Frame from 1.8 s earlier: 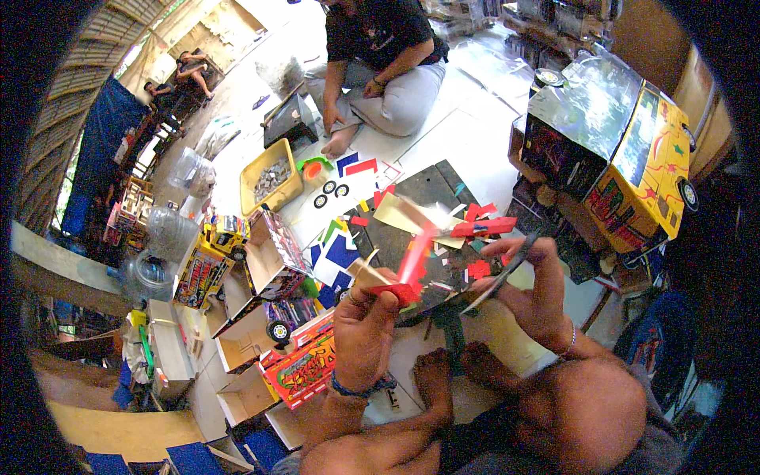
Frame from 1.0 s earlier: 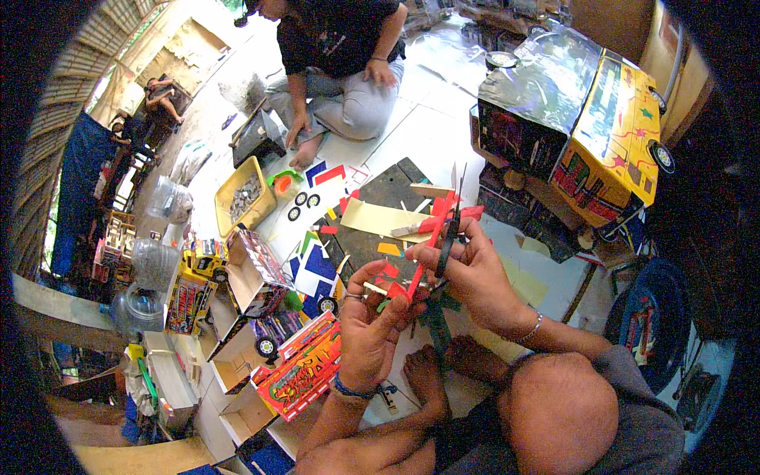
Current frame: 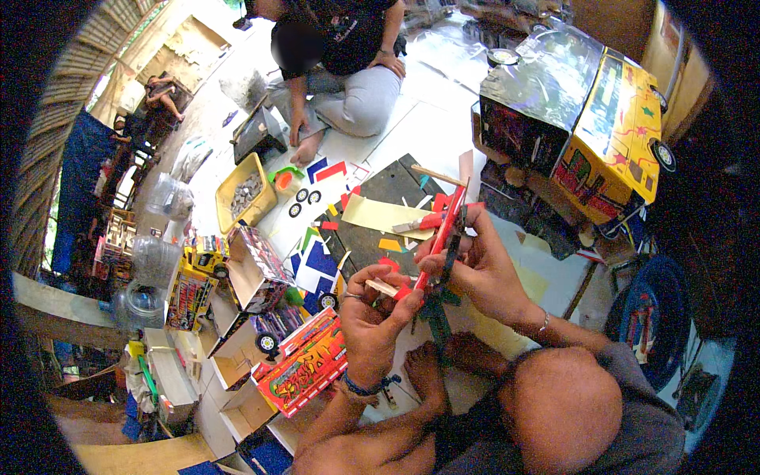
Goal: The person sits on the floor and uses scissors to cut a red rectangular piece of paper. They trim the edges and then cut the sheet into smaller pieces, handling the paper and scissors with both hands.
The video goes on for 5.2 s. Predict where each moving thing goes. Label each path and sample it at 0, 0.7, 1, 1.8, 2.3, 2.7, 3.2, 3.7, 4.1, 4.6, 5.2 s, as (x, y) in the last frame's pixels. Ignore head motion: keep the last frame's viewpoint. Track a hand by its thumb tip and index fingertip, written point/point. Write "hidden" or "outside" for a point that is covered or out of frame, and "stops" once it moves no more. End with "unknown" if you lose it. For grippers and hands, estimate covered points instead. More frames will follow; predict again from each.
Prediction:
black-handled scissors: (456, 233) (465, 238) (464, 241) (480, 234) (474, 237) (470, 242) (435, 294) (445, 316) (440, 320) (440, 313) (443, 287)
red paper-covered strip with white lettering and wooden ends: (441, 241) (449, 241) (448, 243) (451, 246) (446, 248) (387, 239) (408, 304) (421, 311) (420, 310) (419, 308) (419, 284)
left hand: (414, 295)/(384, 266) (417, 296)/(389, 260) (418, 295)/(379, 258) (410, 294)/(390, 266) (405, 285)/(387, 261) (372, 279)/(347, 249) (366, 291)/(370, 268) (371, 300)/(377, 271) (377, 298)/(383, 272) (376, 296)/(380, 272) (367, 290)/(368, 269)
right hand: (430, 261)/(442, 221) (434, 265)/(447, 224) (435, 265)/(447, 223) (441, 261)/(451, 219) (439, 262)/(450, 222) (452, 264)/(457, 223) (463, 322)/(452, 287) (484, 337)/(489, 299) (484, 328)/(488, 295) (487, 316)/(489, 291) (482, 292)/(478, 262)

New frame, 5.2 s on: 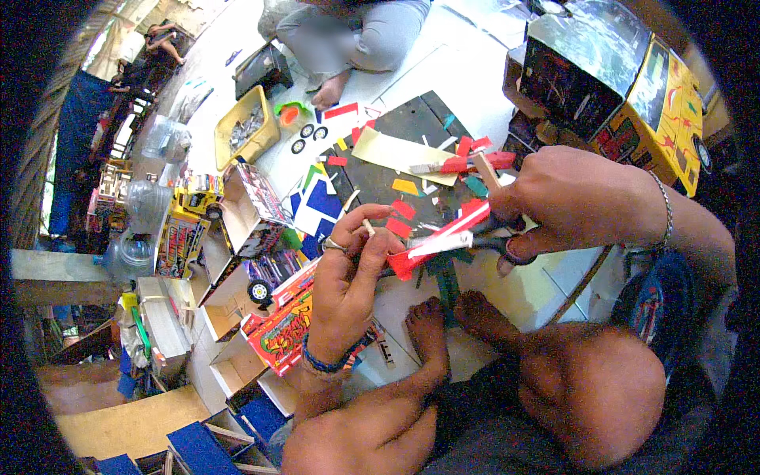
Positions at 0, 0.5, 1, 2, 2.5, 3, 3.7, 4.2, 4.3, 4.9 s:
black-handled scissors: (471, 241) (437, 157) (481, 144) (501, 155) (520, 168) (563, 164) (504, 158) (499, 150) (495, 150) (457, 207)
red paper-covered strip with white lettering and wooden ends: (444, 235) (411, 159) (447, 166) (453, 167) (469, 168) (503, 172) (460, 167) (465, 158) (457, 170) (417, 211)
left hand: (382, 236)/(384, 211) (341, 220)/(345, 211) (415, 269)/(416, 251) (421, 274)/(444, 253) (418, 280)/(445, 253) (435, 304)/(468, 266) (445, 259)/(449, 234) (436, 251)/(458, 231) (427, 244)/(440, 221) (350, 226)/(365, 210)
right hand: (516, 254)/(514, 217) (421, 187)/(426, 161) (448, 179)/(446, 164) (454, 198)/(463, 166) (471, 214)/(475, 165) (514, 225)/(485, 151) (467, 185)/(468, 165) (466, 184)/(465, 163) (464, 179)/(467, 158) (491, 230)/(479, 175)

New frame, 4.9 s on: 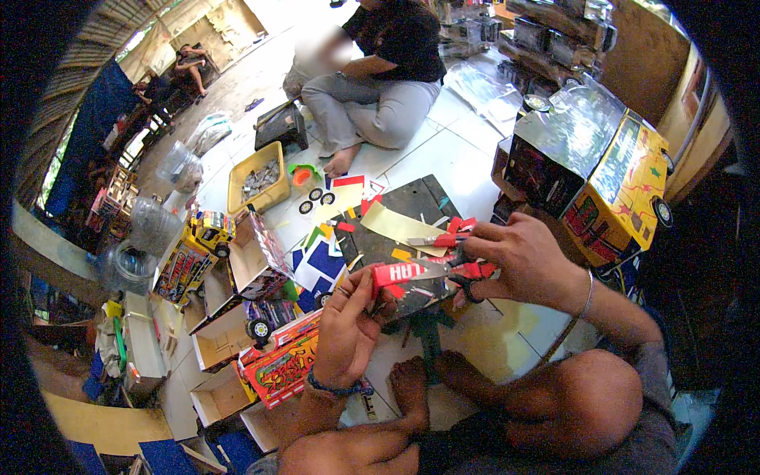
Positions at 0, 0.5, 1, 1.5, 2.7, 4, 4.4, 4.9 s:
black-handled scissors: (446, 272) (442, 282) (442, 291) (444, 290) (410, 294) (491, 245) (489, 260) (492, 262)
red paper-covered strip with white lettering and wooden ends: (416, 272) (428, 291) (432, 302) (433, 303) (413, 276) (383, 268) (406, 283) (415, 293)
left hand: (363, 278)/(375, 268) (380, 289)/(394, 281) (385, 299)/(398, 291) (384, 302)/(397, 292) (344, 283)/(364, 265) (296, 279)/(313, 259) (387, 293)/(379, 259) (424, 308)/(416, 283)
right hand: (472, 290)/(466, 247) (475, 296)/(472, 257) (477, 306)/(481, 268) (482, 300)/(475, 265) (444, 294)/(438, 256) (453, 272)/(443, 254) (453, 293)/(466, 252) (449, 291)/(460, 258)

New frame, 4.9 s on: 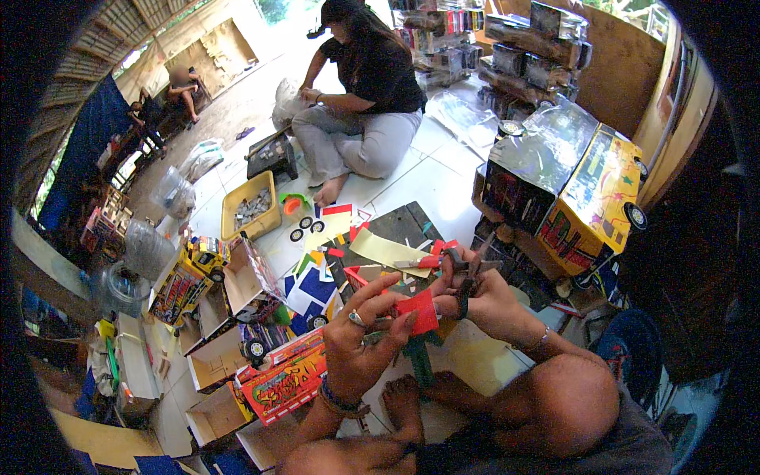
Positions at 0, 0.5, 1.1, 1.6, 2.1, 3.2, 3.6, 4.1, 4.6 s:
black-handled scissors: (470, 275) (461, 273) (444, 278) (452, 270) (465, 269) (464, 324) (462, 325) (456, 315) (454, 287)
red paper-covered strip with white lettering and wooden ends: (401, 306) (389, 295) (387, 300) (390, 298) (395, 297) (374, 260) (378, 259) (385, 252) (384, 252)
left hand: (410, 319)/(401, 297) (400, 308)/(385, 295) (401, 308)/(386, 306) (406, 309)/(395, 298) (414, 314)/(398, 296) (418, 323)/(410, 313) (416, 318)/(378, 271) (412, 310)/(360, 251) (414, 306)/(377, 254)
right hand: (432, 304)/(441, 274) (430, 285)/(435, 280) (417, 312)/(426, 277) (421, 301)/(425, 270) (428, 300)/(438, 276) (440, 316)/(441, 307) (438, 314)/(439, 305) (443, 306)/(437, 299) (429, 309)/(427, 298)

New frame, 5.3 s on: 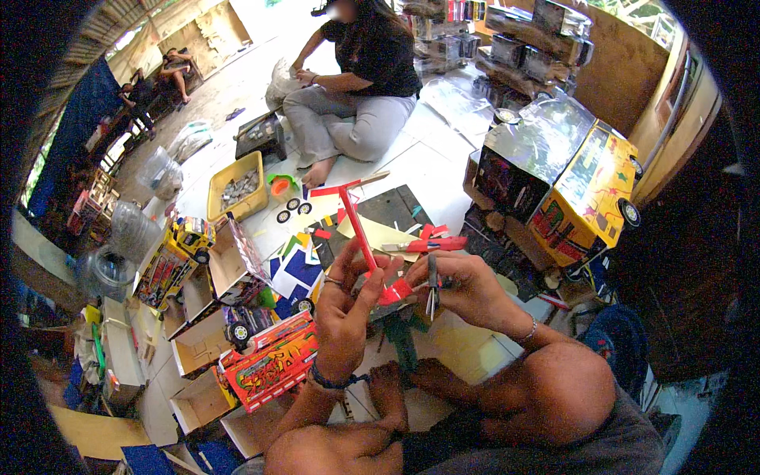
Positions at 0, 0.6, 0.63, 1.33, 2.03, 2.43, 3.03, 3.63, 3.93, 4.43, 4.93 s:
black-handled scissors: (432, 285) (437, 273) (437, 273) (433, 270) (423, 271) (450, 253) (456, 242) (427, 275) (427, 256) (419, 264) (412, 281)
red paper-covered strip with white lettering and wooden ends: (360, 235) (363, 239) (363, 239) (357, 240) (357, 245) (355, 260) (380, 273) (381, 282) (381, 277) (406, 251) (403, 215)
left hand: (383, 278)/(362, 239) (386, 273)/(374, 244) (386, 273)/(374, 244) (376, 272)/(364, 248) (381, 274)/(368, 253) (359, 266)/(366, 251) (394, 280)/(411, 276) (377, 278)/(371, 254) (379, 281)/(381, 271) (423, 302)/(406, 264) (433, 312)/(418, 268)
right hand: (429, 296)/(413, 278) (418, 296)/(408, 283) (417, 295)/(409, 284) (405, 298)/(398, 278) (402, 290)/(400, 269) (416, 263)/(406, 254) (413, 263)/(406, 257) (413, 301)/(416, 279) (437, 284)/(447, 271) (425, 285)/(423, 265) (419, 313)/(411, 288)

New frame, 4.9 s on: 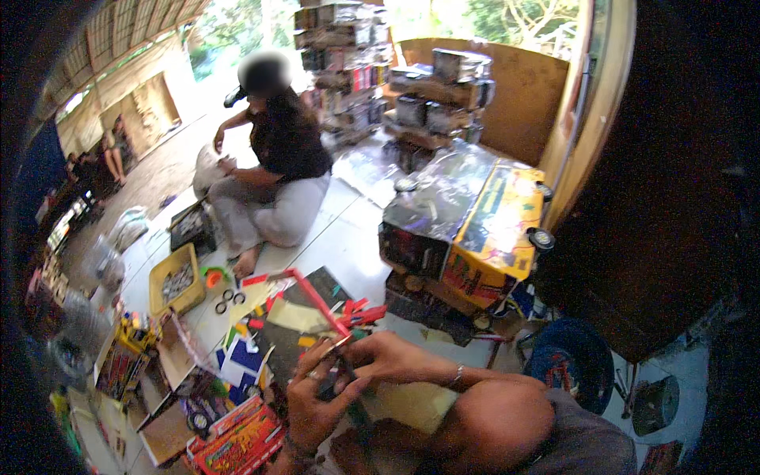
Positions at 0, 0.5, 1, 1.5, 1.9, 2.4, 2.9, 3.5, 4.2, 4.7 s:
black-handled scissors: (337, 360) (337, 353) (343, 385) (338, 383) (339, 387) (339, 382) (342, 383) (337, 342) (331, 348) (335, 341)
red paper-covered strip with white lettering and wooden ends: (318, 303) (309, 308) (286, 346) (307, 354) (311, 361) (312, 363) (306, 368) (337, 360) (345, 381) (354, 373)
left hand: (362, 383)/(339, 348) (355, 381)/(330, 347) (265, 356)/(259, 342) (270, 358)/(261, 343) (277, 354)/(268, 342) (278, 353)/(270, 343) (265, 352)/(258, 347) (307, 361)/(298, 346) (308, 370)/(306, 354) (306, 361)/(305, 346)
right hand: (350, 386)/(340, 366) (348, 374)/(339, 371) (359, 402)/(354, 385) (357, 402)/(358, 387) (353, 403)/(346, 392) (354, 398)/(351, 394) (363, 397)/(358, 393) (343, 362)/(328, 353) (339, 371)/(330, 371) (343, 347)/(332, 367)

